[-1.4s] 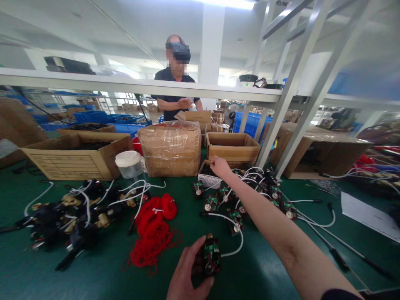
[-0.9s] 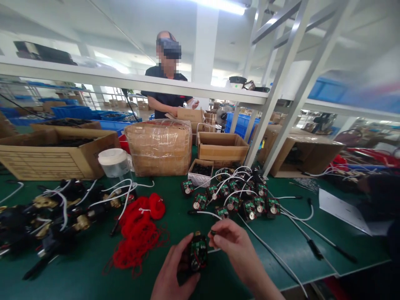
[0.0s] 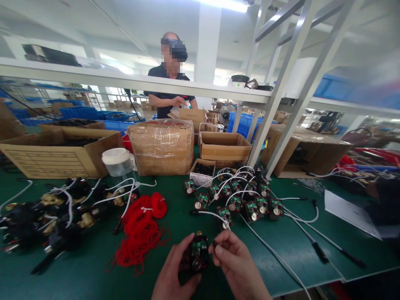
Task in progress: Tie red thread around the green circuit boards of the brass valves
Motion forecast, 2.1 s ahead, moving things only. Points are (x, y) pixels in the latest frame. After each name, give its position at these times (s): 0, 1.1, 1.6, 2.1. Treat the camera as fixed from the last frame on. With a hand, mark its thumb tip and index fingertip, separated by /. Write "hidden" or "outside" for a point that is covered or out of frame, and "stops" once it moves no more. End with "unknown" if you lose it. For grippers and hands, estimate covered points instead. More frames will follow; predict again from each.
small black plastic part: (215, 244) (205, 252) hidden hidden
right hand: (217, 250)/(218, 245) (208, 258)/(206, 256) (205, 256)/(206, 261) (207, 256)/(204, 260)

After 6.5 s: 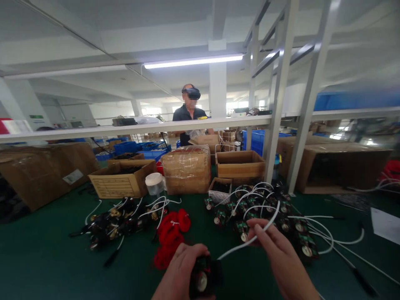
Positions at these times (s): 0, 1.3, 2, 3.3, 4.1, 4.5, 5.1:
strand of red thread: hidden hidden hidden (187, 238) (197, 224) (212, 237) (222, 249)
right hand: (256, 227)/(249, 224) (240, 249)/(229, 238) (242, 241)/(240, 228) (186, 245)/(189, 242) (199, 218)/(200, 218) (213, 234)/(213, 232) (228, 246)/(225, 247)

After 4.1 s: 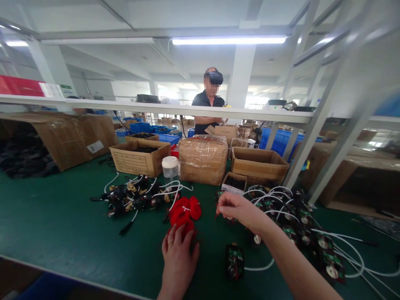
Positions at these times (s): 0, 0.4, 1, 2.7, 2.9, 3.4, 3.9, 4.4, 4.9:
strand of red thread: (216, 217) (235, 234) (241, 248) (239, 277) (238, 268) (237, 263) (235, 255) stops
left hand: (190, 244)/(193, 232) (199, 241)/(201, 227) (214, 237)/(240, 246) unknown
right hand: (219, 212)/(220, 211) (237, 232)/(236, 230) (248, 246)/(243, 246) (248, 280)/(245, 280) (247, 268)/(244, 272) (245, 261)/(242, 264) (244, 256)/(241, 259) (243, 251)/(239, 255) (243, 249)/(238, 253)

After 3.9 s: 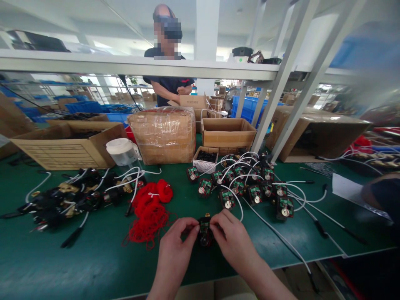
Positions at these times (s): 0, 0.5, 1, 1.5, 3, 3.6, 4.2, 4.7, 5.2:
strand of red thread: (205, 227) (205, 226) (204, 227) (206, 222) (208, 220) (207, 220) (206, 221) (208, 223) (209, 223)
left hand: (197, 227)/(198, 227) (196, 227)/(199, 227) (195, 233)/(196, 230) (200, 222)/(204, 219) (202, 221)/(207, 221) (198, 222)/(207, 222) (198, 225)/(204, 221) stops
right hand: (214, 225)/(211, 230) (213, 222)/(209, 226) (212, 220)/(208, 225) (213, 220)/(209, 224) (214, 219)/(213, 220) (215, 219)/(212, 221) (215, 219)/(212, 221) (217, 225)/(213, 221) (217, 223)/(216, 227)

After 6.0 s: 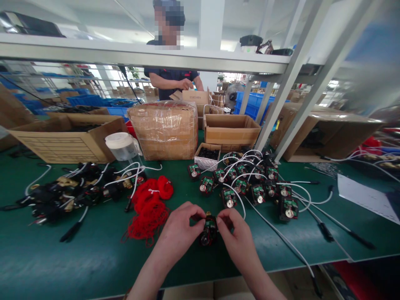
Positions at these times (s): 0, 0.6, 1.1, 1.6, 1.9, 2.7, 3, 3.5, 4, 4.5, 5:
right hand: (220, 221)/(218, 222) (217, 220)/(216, 219) (217, 221)/(214, 222) (216, 220)/(213, 221) (217, 219)/(214, 221) (214, 218)/(214, 224) (213, 219)/(213, 224) (214, 218)/(214, 223) (214, 218)/(213, 224) (214, 218)/(213, 220) (211, 221)/(207, 219)

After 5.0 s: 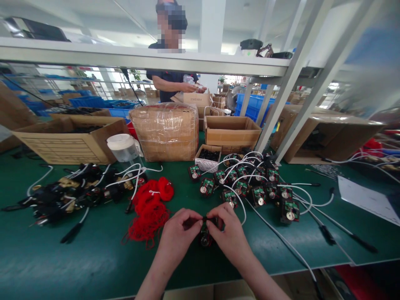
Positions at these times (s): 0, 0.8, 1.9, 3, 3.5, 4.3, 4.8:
strand of red thread: (205, 221) (205, 221) (207, 221) (206, 221) (206, 220) (208, 239) (207, 238)
left hand: (200, 222)/(202, 223) (200, 222)/(203, 223) (200, 222)/(203, 223) (194, 226)/(206, 223) (196, 222)/(203, 218) (201, 236)/(198, 235) (198, 238)/(199, 237)
right hand: (212, 223)/(208, 221) (213, 222)/(209, 221) (216, 223)/(213, 222) (213, 224)/(208, 224) (218, 222)/(213, 220) (218, 239)/(219, 243) (220, 234)/(219, 238)

